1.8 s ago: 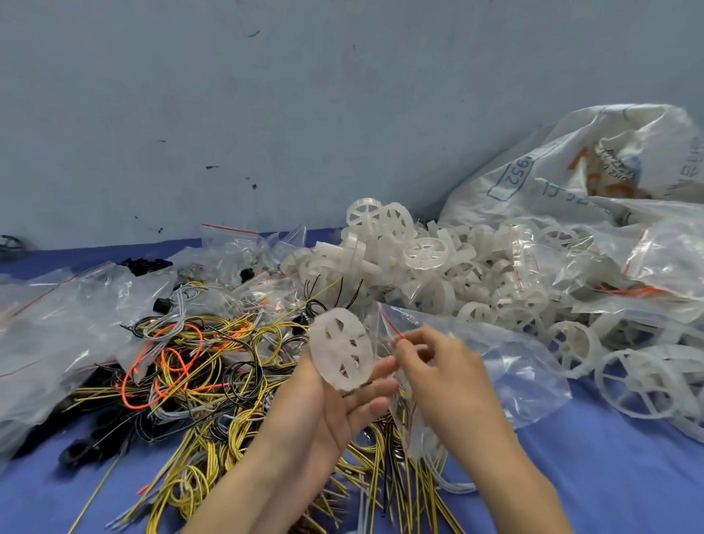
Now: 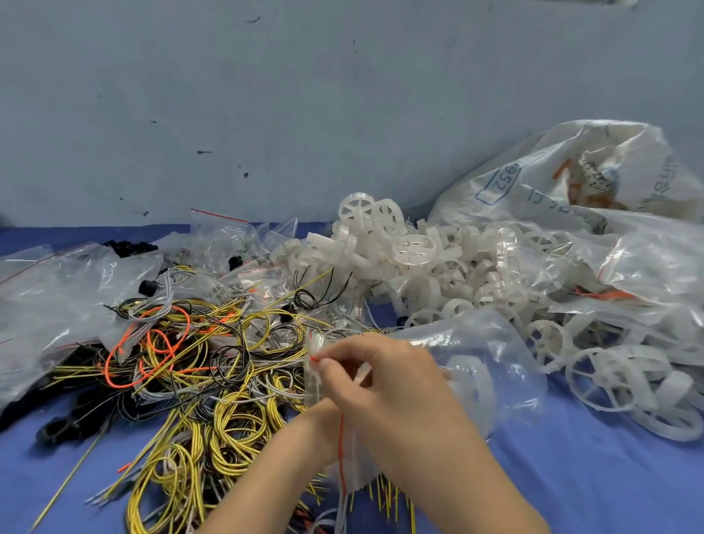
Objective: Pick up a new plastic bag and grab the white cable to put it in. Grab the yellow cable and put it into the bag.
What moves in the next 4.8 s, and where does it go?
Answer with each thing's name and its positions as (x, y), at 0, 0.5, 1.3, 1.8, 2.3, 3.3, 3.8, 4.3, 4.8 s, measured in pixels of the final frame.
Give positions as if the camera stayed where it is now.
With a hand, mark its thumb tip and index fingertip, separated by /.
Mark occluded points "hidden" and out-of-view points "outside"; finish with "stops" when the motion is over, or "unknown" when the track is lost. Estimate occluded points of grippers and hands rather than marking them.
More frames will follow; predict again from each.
clear zip bag with red seal: (456, 380) (449, 383) (411, 403) (414, 396) (426, 397) (419, 389) (424, 396) (391, 394) (381, 384)
right hand: (315, 358)/(303, 358) (296, 370)/(285, 368) (342, 349)/(341, 359) (352, 338)/(347, 348) (342, 319)/(344, 336) (285, 353)/(287, 353) (283, 355)/(282, 357) (322, 329)/(319, 338) (339, 309)/(336, 323)

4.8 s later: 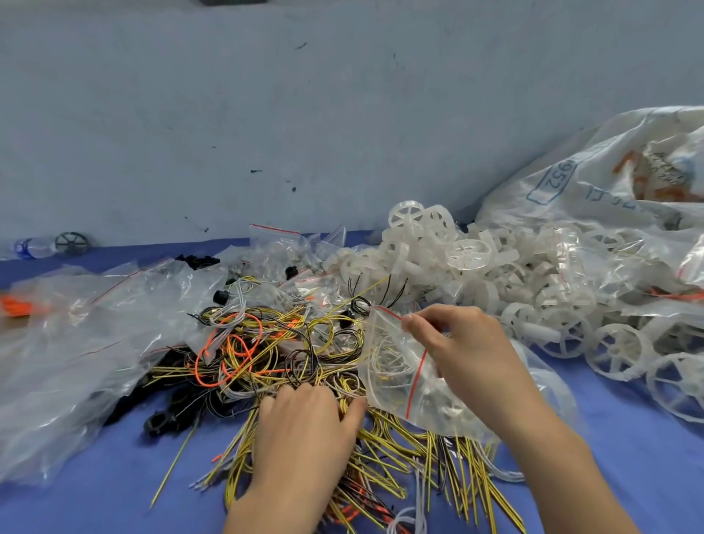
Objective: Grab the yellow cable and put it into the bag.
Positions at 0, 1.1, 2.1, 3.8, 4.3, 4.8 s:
clear zip bag with red seal: (456, 385) (450, 378) (463, 390) (493, 390) (492, 389) (475, 395)
coiled yellow cable: hidden (292, 329) (337, 272) (478, 359) (462, 398) (444, 441)
left hand: (366, 392)/(332, 426) (282, 303)/(306, 296) (330, 289)/(365, 300) (418, 364)/(443, 389) unknown
right hand: (406, 313)/(402, 327) (403, 314)/(398, 323) (356, 269)/(342, 274) (362, 348)/(378, 359) (366, 346)/(381, 359) (378, 345)/(392, 360)

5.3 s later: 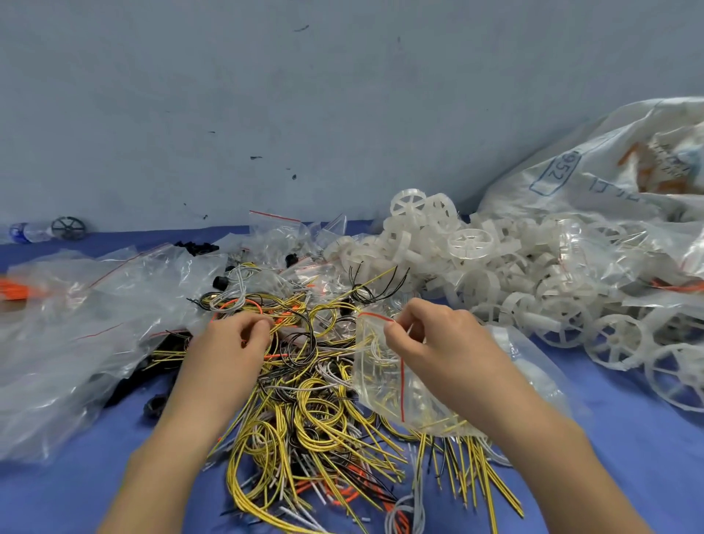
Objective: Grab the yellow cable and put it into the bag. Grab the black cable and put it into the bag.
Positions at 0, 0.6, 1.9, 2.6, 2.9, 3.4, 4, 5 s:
coiled yellow cable: (442, 418) (448, 421) (448, 431) (454, 422) (451, 419) (462, 401) stops
coiled black cable: hidden hidden hidden (328, 428) (295, 296) (348, 308) (390, 285) (391, 293)
left hand: (266, 316)/(277, 321) (300, 348)/(310, 344) (298, 437)/(300, 439) (313, 396)/(325, 388) (277, 290)/(281, 303) (339, 302)/(351, 284) (377, 287)/(401, 273) (360, 331)/(374, 332)
right hand: (388, 322)/(402, 345) (390, 320)/(404, 343) (378, 332)/(391, 352) (387, 326)/(403, 347) (386, 323)/(399, 345) (355, 314)/(341, 298) (398, 284)/(387, 272) (404, 296)/(395, 293)

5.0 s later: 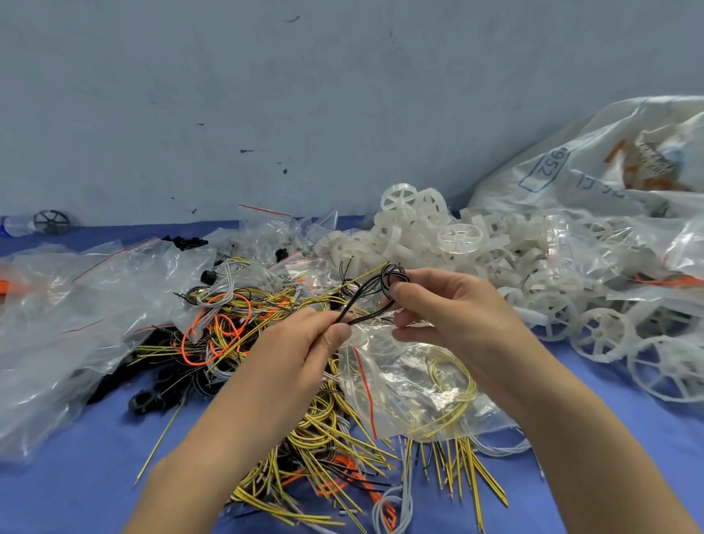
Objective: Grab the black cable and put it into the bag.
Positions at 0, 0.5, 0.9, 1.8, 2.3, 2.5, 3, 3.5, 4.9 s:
clear zip bag with red seal: (440, 385) (440, 385) (454, 379) (490, 376) (476, 379) (466, 377) (445, 357) (442, 358) (483, 345)
coiled yellow cable: (451, 388) (451, 388) (467, 385) hidden hidden hidden (456, 395) (456, 396) (461, 366)
coiled black cable: (380, 286) (323, 297) (320, 378) hidden hidden hidden hidden hidden hidden
coiled white cable: hidden hidden hidden hidden hidden hidden (325, 372) (329, 375) (334, 311)
left hand: (348, 324)/(362, 325) (286, 323)/(291, 346) (281, 381)/(279, 419) unknown
right hand: (392, 289)/(383, 286) (393, 289)/(385, 295) (346, 354)/(354, 334) (362, 328)/(356, 330) (380, 328)/(369, 328) (389, 321)/(378, 323) (431, 292)/(414, 296) (425, 291)/(410, 294) (469, 266)/(453, 269)

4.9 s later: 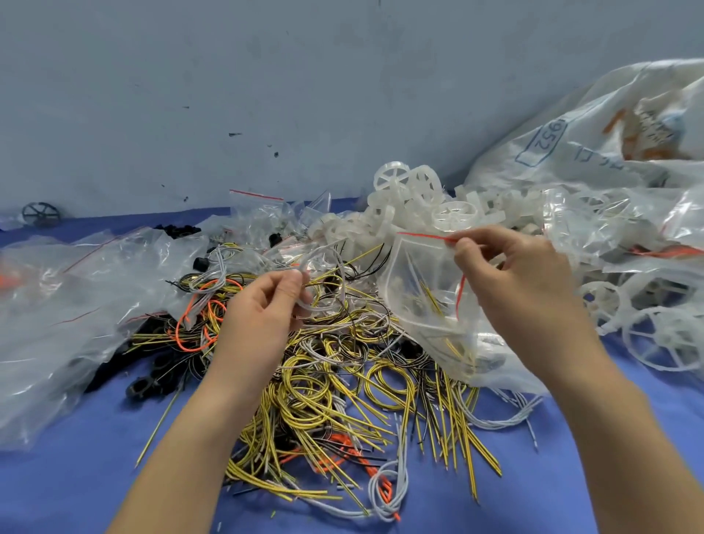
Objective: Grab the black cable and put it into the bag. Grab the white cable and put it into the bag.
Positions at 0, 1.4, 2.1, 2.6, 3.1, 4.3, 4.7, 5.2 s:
clear zip bag with red seal: (473, 319) (429, 360) (429, 360) (429, 360) (429, 360) (463, 353) (446, 354) (439, 356)
coiled yellow cable: (453, 341) (444, 382) hidden hidden hidden hidden hidden hidden
coiled white cable: (324, 292) (322, 275) (346, 265) (348, 269) (346, 291) hidden hidden hidden
left hand: (293, 272)/(312, 281) (259, 276)/(280, 262) (312, 264)/(332, 240) (341, 280)/(363, 274) (315, 299)/(332, 292) (386, 374)/(386, 338) (181, 308)/(201, 299) (168, 371)/(166, 362)
right hand: (460, 241)/(444, 245) (397, 267)/(391, 291) (362, 253)/(341, 246) (362, 262)/(341, 256) (358, 283)/(345, 283) (352, 307)/(364, 314) (358, 302)/(367, 315) (366, 302)/(372, 319)

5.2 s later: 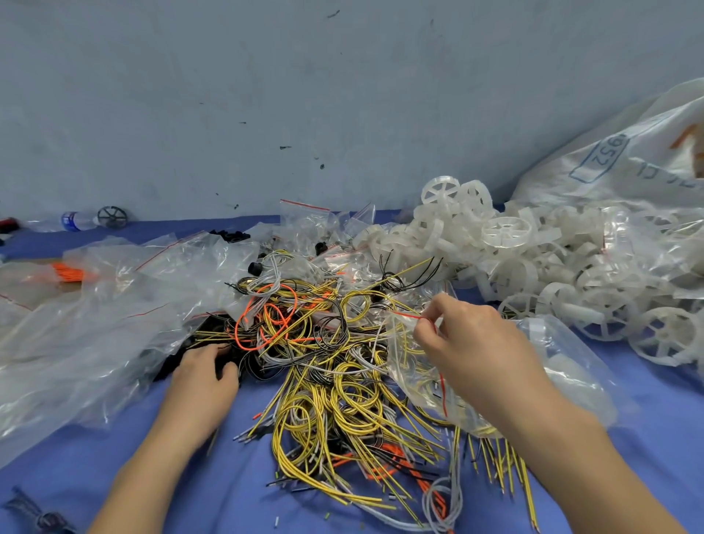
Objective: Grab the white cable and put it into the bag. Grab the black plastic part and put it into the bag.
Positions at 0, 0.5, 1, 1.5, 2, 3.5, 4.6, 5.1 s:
clear zip bag with red seal: (506, 374) (510, 378) (518, 382) (514, 379) (517, 379) (529, 374) (503, 379) (506, 375)
coiled black cable: hidden hidden (528, 383) (522, 386) (543, 387) hidden (497, 402) (496, 402)
black plastic part: hidden (223, 366) (221, 364) (219, 361) (208, 368) hidden hidden hidden
small clear bag of metal parts: (344, 268) (344, 268) (344, 268) (344, 268) (344, 268) (344, 268) (344, 268) (364, 266)
left hand: (227, 368)/(224, 359) (232, 367)/(220, 360) (231, 362)/(218, 364) (227, 367)/(212, 360) (219, 370)/(223, 362) (383, 327)/(401, 325) (357, 243)/(368, 244) (355, 276)/(357, 278)
right hand: (422, 315)/(428, 332) (417, 319)/(423, 335) (395, 349)/(400, 355) (390, 365)/(394, 361) (415, 326)/(415, 337) (444, 306)/(444, 318) (430, 322)/(432, 336) (434, 320)/(433, 335)

